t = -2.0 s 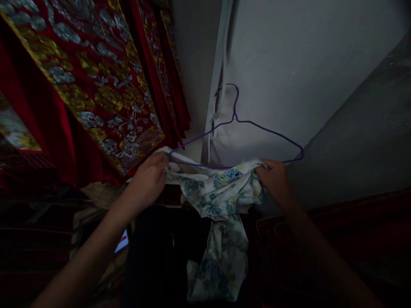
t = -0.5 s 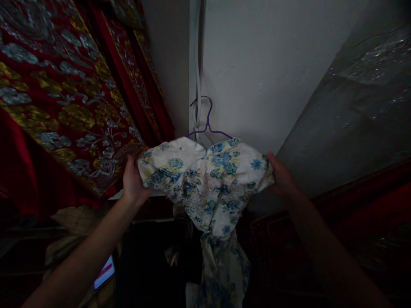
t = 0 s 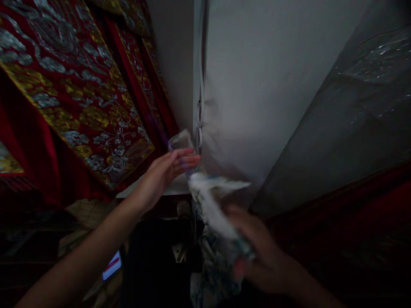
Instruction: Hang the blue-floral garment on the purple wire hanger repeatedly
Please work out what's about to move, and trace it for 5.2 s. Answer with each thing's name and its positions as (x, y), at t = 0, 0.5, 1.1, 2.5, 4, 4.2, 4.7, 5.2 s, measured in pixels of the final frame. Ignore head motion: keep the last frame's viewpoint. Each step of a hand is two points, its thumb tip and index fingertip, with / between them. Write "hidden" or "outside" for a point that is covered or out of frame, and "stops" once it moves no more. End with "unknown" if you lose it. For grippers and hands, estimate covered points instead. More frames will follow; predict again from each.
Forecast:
white blue-floral garment: (217, 224) (184, 235) (192, 199) (197, 193) (195, 183) (197, 184) (199, 191) (189, 193)
purple wire hanger: (177, 154) (164, 211) (180, 123) (198, 139) stops
left hand: (176, 152)/(191, 157) (159, 217)/(159, 229) (166, 181)/(168, 170) (206, 219)/(208, 216) (207, 225)/(213, 231) (213, 232)/(225, 233) (207, 149)/(206, 149) (128, 178)/(132, 179)
right hand: (235, 264)/(215, 223) (226, 186)/(217, 179) (241, 121)/(237, 135) (209, 217)/(210, 221) (208, 140)/(212, 153) (214, 135)/(215, 149) (209, 147)/(208, 157) (198, 206)/(204, 219)

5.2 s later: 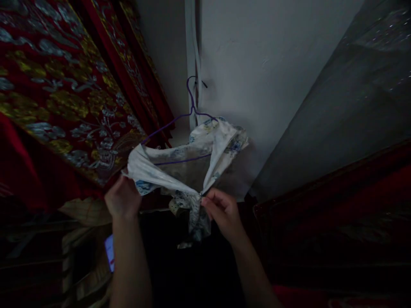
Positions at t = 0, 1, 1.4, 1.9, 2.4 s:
white blue-floral garment: (191, 184) (221, 200) (225, 232) (195, 192) (194, 189)
left hand: (124, 173)/(128, 174) (232, 222)/(240, 223) (222, 204)/(232, 202) (175, 199)/(175, 199) (152, 174)/(154, 177)

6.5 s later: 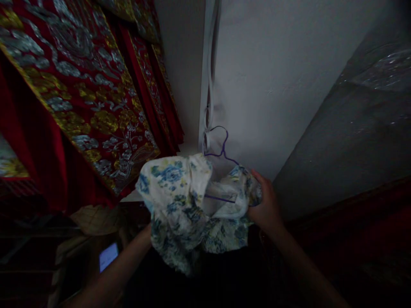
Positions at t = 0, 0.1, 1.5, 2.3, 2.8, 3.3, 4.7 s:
white blue-floral garment: (193, 210) (202, 197) (204, 198) (207, 194) (211, 200) (204, 192) (226, 255)
purple wire hanger: (222, 160) (236, 149) (217, 142) stops
left hand: (182, 193)/(190, 196) (170, 204)/(189, 209) (209, 236)/(182, 219) (214, 219)/(207, 205) (216, 161)/(217, 160) unknown
right hand: (239, 197)/(251, 170) (249, 188)/(262, 163) (229, 219)/(233, 234) (229, 151)/(227, 162) (219, 164)/(218, 176) (214, 201)/(215, 219) (228, 234)/(225, 240)

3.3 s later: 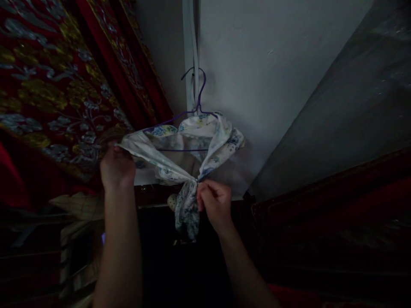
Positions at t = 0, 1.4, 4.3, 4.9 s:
white blue-floral garment: (189, 175) (210, 235) (228, 172) (161, 251)
purple wire hanger: (198, 118) (198, 118) (223, 87) (170, 197)
right hand: (200, 185)/(201, 202) (210, 217)/(206, 224) (312, 118)/(299, 131) (222, 190)/(220, 177)

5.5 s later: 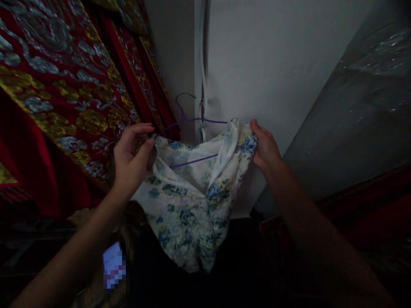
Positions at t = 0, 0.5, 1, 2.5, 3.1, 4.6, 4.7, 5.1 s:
white blue-floral garment: (194, 201) (212, 192) (212, 187) (209, 192) (217, 186) (183, 214) (186, 216) (211, 244)
purple wire hanger: (185, 129) (204, 135) (203, 138) stops
left hand: (152, 140)/(153, 130) (205, 202)/(210, 192) (202, 217)/(210, 214) (218, 158)/(200, 158) (214, 184)/(201, 182) (168, 179)/(171, 179) (173, 196)/(179, 195) (203, 242)/(215, 231)
right hand: (251, 116)/(249, 128) (272, 141)/(264, 147) (203, 221)/(207, 218) (218, 155)/(213, 152) (274, 128)/(267, 135) (205, 212)/(197, 213) (207, 209)/(194, 216) (217, 214)/(209, 215)

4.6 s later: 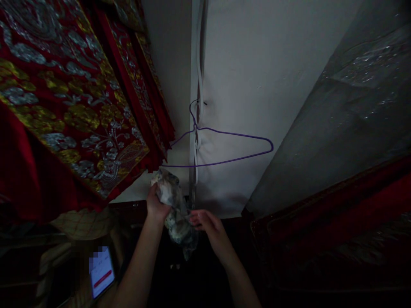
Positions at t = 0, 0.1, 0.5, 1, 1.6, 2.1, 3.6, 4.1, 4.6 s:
white blue-floral garment: (177, 214) (180, 217) (205, 243) (207, 246) (195, 200) (196, 197) (206, 176) (188, 245) (189, 197)
purple wire hanger: (199, 139) (199, 139) (199, 139) (199, 139) (199, 139) (199, 139) (194, 125) (170, 193) (220, 147)
left hand: (162, 179)/(165, 179) (167, 196)/(173, 195) (198, 241)/(210, 230) (192, 238)/(184, 241) (158, 200)/(160, 206) (159, 159)/(168, 147) (156, 140)/(158, 148) (186, 156)/(192, 161) (174, 179)/(186, 175)
right hand: (199, 212)/(191, 213) (202, 209)/(188, 216) (211, 213)/(204, 215) (220, 251)/(229, 248) (219, 168)/(213, 168) (224, 174)/(214, 158) (283, 133)/(247, 142) (201, 209)/(194, 171) (230, 182)/(242, 149)

